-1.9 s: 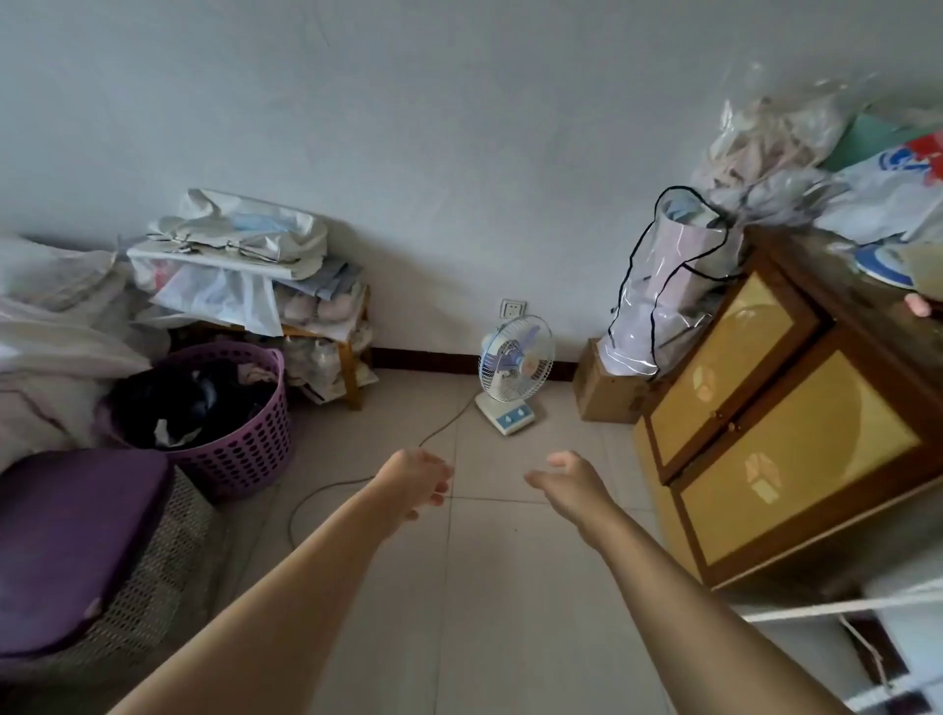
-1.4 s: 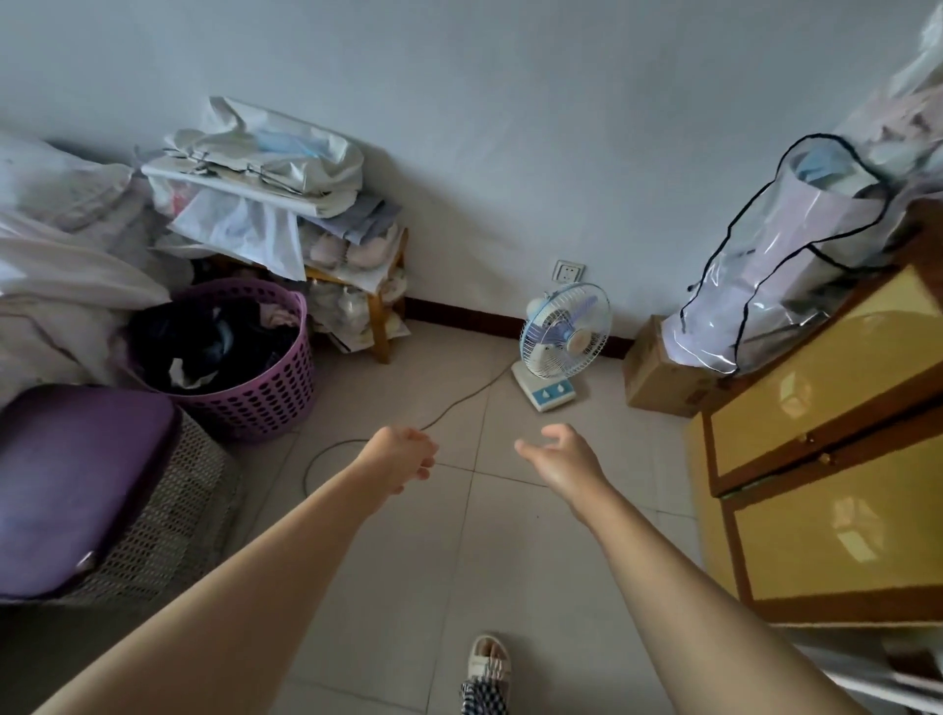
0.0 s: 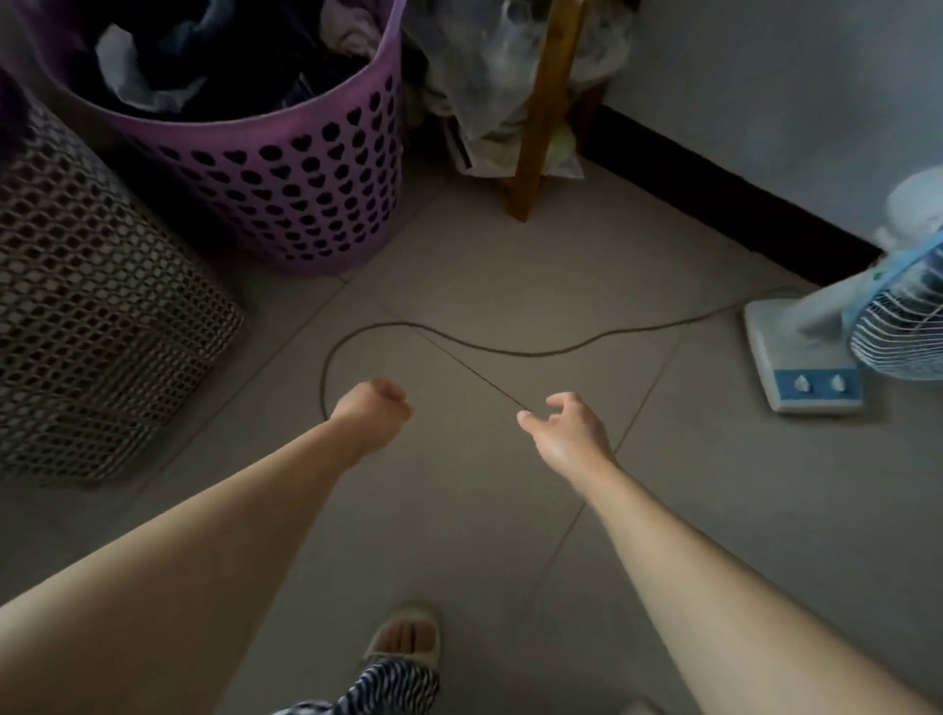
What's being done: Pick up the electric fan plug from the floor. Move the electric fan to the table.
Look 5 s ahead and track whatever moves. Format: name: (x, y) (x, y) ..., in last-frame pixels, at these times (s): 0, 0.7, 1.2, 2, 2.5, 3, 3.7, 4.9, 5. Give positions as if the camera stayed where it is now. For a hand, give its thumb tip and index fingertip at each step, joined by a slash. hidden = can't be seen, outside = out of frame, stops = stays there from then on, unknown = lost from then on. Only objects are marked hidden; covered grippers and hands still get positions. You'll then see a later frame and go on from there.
white and blue electric fan: (877, 307) (877, 307) (877, 307) (877, 307) (877, 307) (877, 307) (877, 307) (831, 233) (828, 231)
gray power plug with cord: hidden (381, 443) (386, 439) (543, 343) (574, 350) (696, 356) (789, 365) (737, 331) (734, 329)
left hand: (410, 407)/(408, 401) (378, 435)/(372, 414) (376, 434)/(371, 425) (534, 349)/(527, 357) (564, 359)/(556, 356) (691, 371)/(695, 381) (795, 380)/(795, 388) (740, 343)/(739, 352) (736, 341)/(727, 349)
right hand: (521, 408)/(548, 395) (485, 432)/(508, 421) (486, 430)/(508, 419) (585, 408)/(605, 402) (648, 407)/(662, 401) (738, 403)/(750, 396) (826, 397)/(844, 394) (805, 373)/(831, 388) (819, 367)/(832, 386)

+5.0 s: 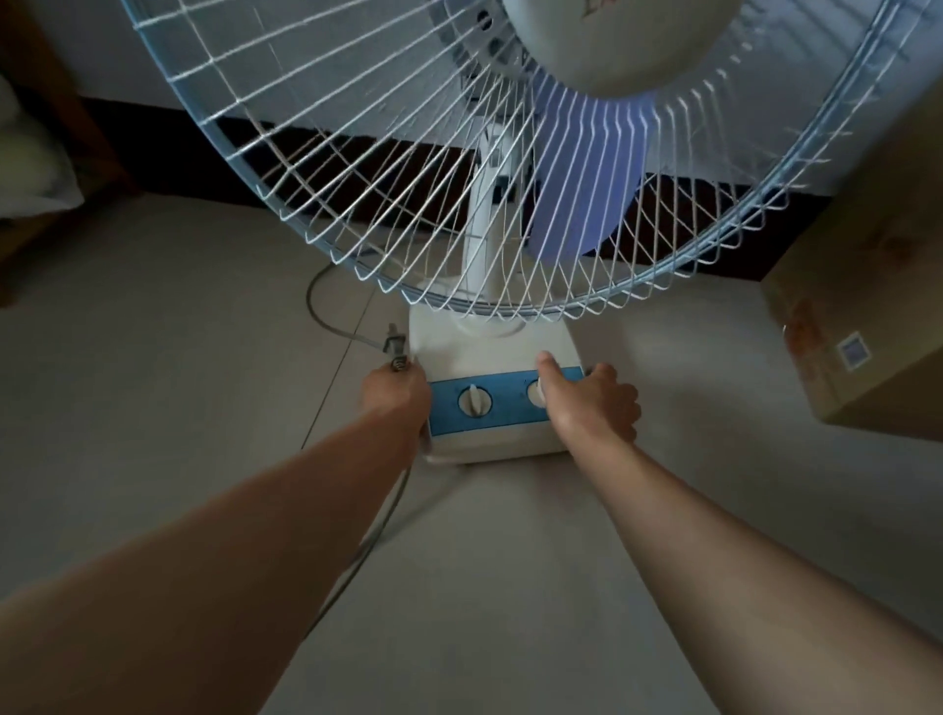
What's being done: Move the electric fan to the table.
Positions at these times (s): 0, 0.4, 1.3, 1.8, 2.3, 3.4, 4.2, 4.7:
white and blue electric fan: (501, 177) (499, 183) (497, 191) (515, 119) hidden hidden hidden hidden
gray power plug with cord: (396, 346) (402, 338) (389, 364) (352, 356) outside hidden hidden hidden
left hand: (410, 364)/(419, 382) (419, 346)/(413, 370) (433, 364)/(394, 375) (412, 358)/(371, 370) outside/(207, 73) unknown
right hand: (545, 352)/(592, 373) (544, 336)/(579, 368) (527, 358)/(565, 387) (532, 366)/(559, 406) outside/(706, 118) unknown

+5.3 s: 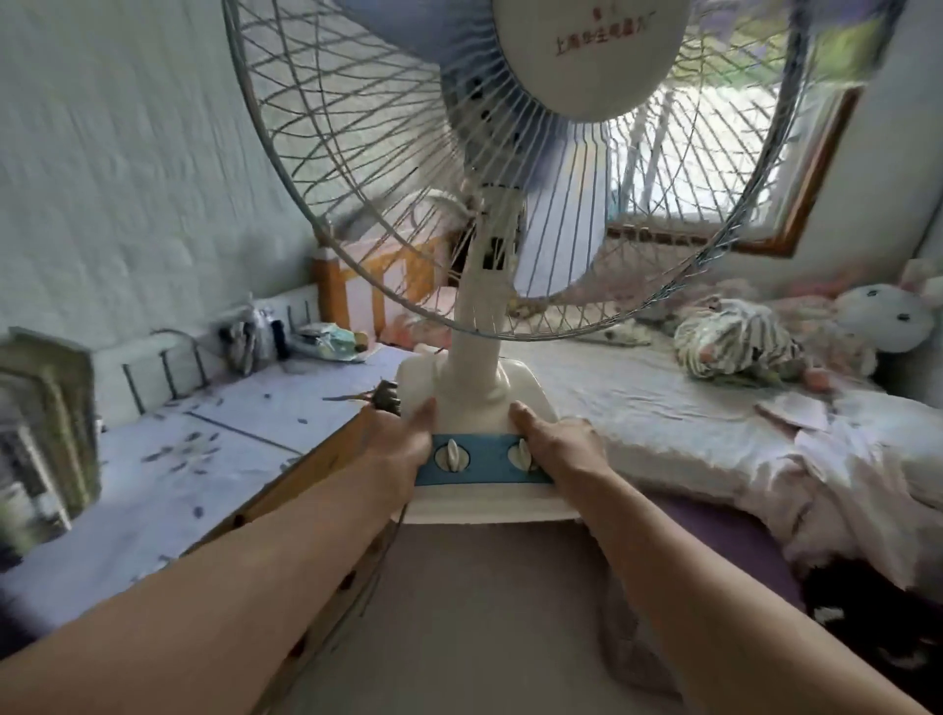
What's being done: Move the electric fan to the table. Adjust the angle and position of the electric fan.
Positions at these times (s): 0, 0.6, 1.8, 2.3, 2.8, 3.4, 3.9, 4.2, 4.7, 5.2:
white and blue electric fan: (498, 206) (276, 208) (200, 304) (215, 336) (207, 347) (215, 347) (224, 349) (226, 346) (227, 340) (235, 334)
gray power plug with cord: (386, 397) (225, 381) (198, 412) (209, 439) (214, 445) (218, 440) (225, 437) (228, 432) (215, 441) (179, 441)
left hand: (430, 393)/(397, 417) (267, 366)/(236, 395) (223, 392)/(204, 419) (230, 420)/(215, 446) (234, 424)/(209, 454) (244, 419)/(226, 452) (256, 418)/(233, 450) (261, 415)/(246, 443) (235, 447)/(237, 454) (184, 439)/(174, 443)
right hand: (514, 399)/(541, 436) (338, 351)/(371, 370) (262, 376)/(285, 387) (267, 403)/(288, 414) (269, 403)/(292, 411) (272, 399)/(293, 404) (274, 398)/(294, 405) (272, 397)/(293, 403) (279, 409)/(290, 394) (253, 418)/(270, 401)

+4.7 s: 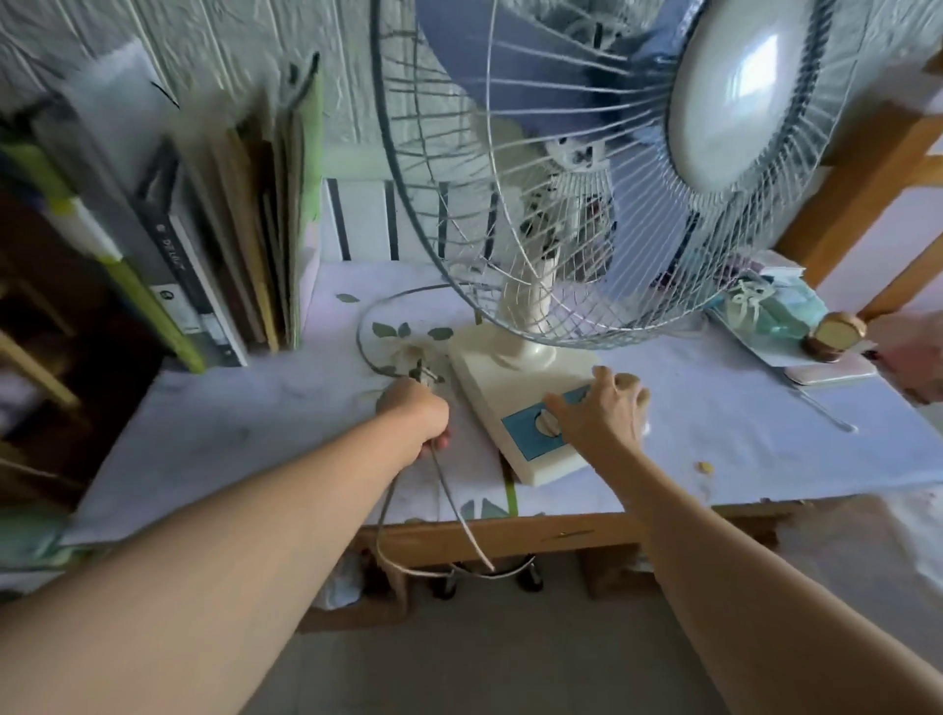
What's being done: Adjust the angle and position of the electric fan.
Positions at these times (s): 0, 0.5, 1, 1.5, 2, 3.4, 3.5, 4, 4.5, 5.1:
white and blue electric fan: (560, 206) (572, 200) (572, 195) (588, 200) (605, 205) (673, 199) (672, 196) (657, 191) (648, 184) (707, 198)
gray power plug with cord: (423, 376) (373, 349) (352, 351) (360, 415) stops
left hand: (429, 416)/(434, 422) (362, 353)/(363, 345) (306, 320)/(332, 325) (400, 367)/(419, 326) (516, 297)/(527, 251) (608, 309)/(574, 270) (591, 316)/(579, 270) (532, 208)/(547, 225) (527, 123)/(554, 161) (589, 155)/(624, 196)
right hand: (550, 392)/(596, 372) (486, 387)/(546, 368) (439, 367)/(514, 359) (463, 393)/(533, 371) (470, 387)/(521, 362) (598, 415)/(605, 360) (611, 384)/(627, 332) (550, 286)/(620, 253) (562, 299)/(625, 255) (614, 332)/(661, 274)

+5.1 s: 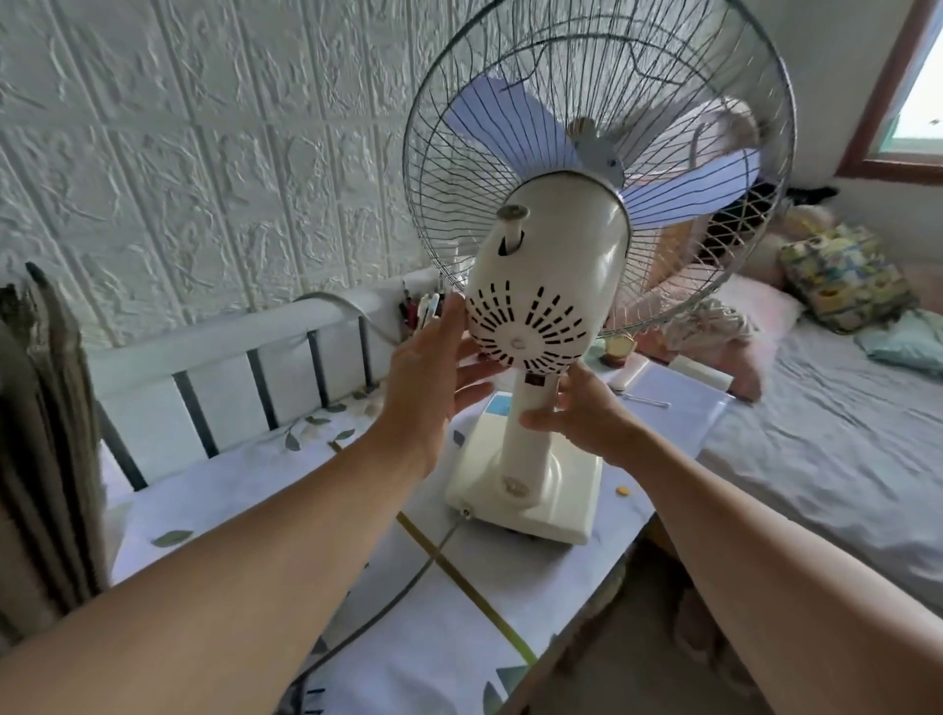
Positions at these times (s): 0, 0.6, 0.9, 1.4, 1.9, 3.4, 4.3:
white and blue electric fan: (553, 295) (547, 281) (549, 280) (549, 281) (551, 278) (537, 253) (542, 250)
left hand: (460, 292)/(500, 315) (485, 289)/(502, 307) (477, 288)/(503, 307) (482, 286)/(504, 307) (496, 289)/(514, 311) (491, 342)/(509, 328) (508, 344)/(503, 338)
right hand: (521, 424)/(531, 360) (523, 422)/(523, 363) (524, 421)/(530, 358) (527, 419)/(530, 356) (533, 422)/(529, 368) (521, 267)/(604, 236) (516, 259)/(598, 224)

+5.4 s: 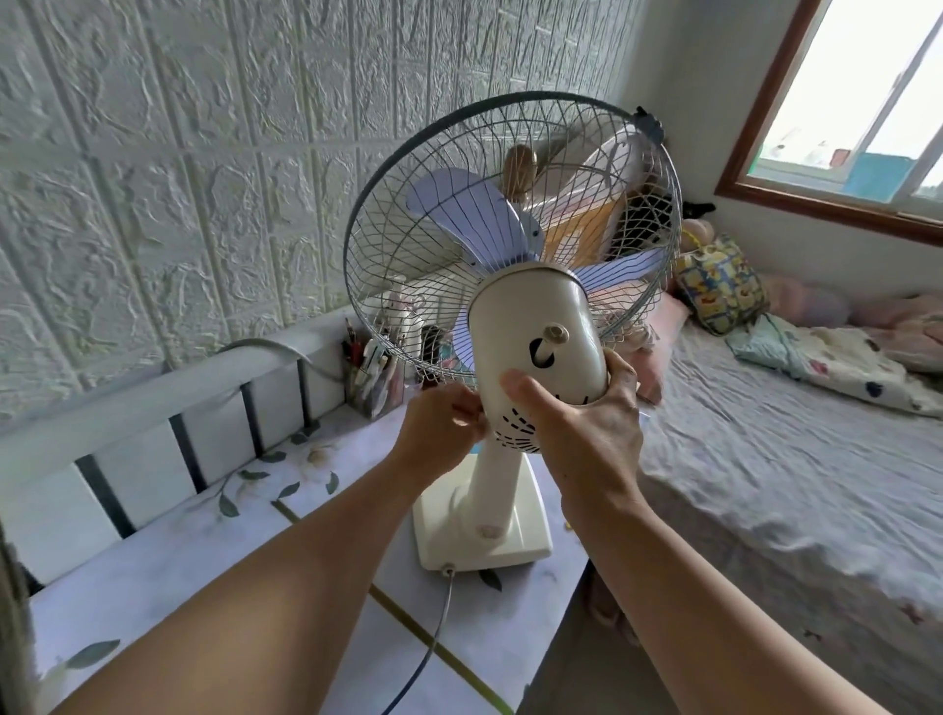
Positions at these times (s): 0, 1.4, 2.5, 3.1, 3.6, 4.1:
right hand: (514, 372)/(582, 339) (517, 358)/(577, 337) (509, 317)/(555, 327) stops

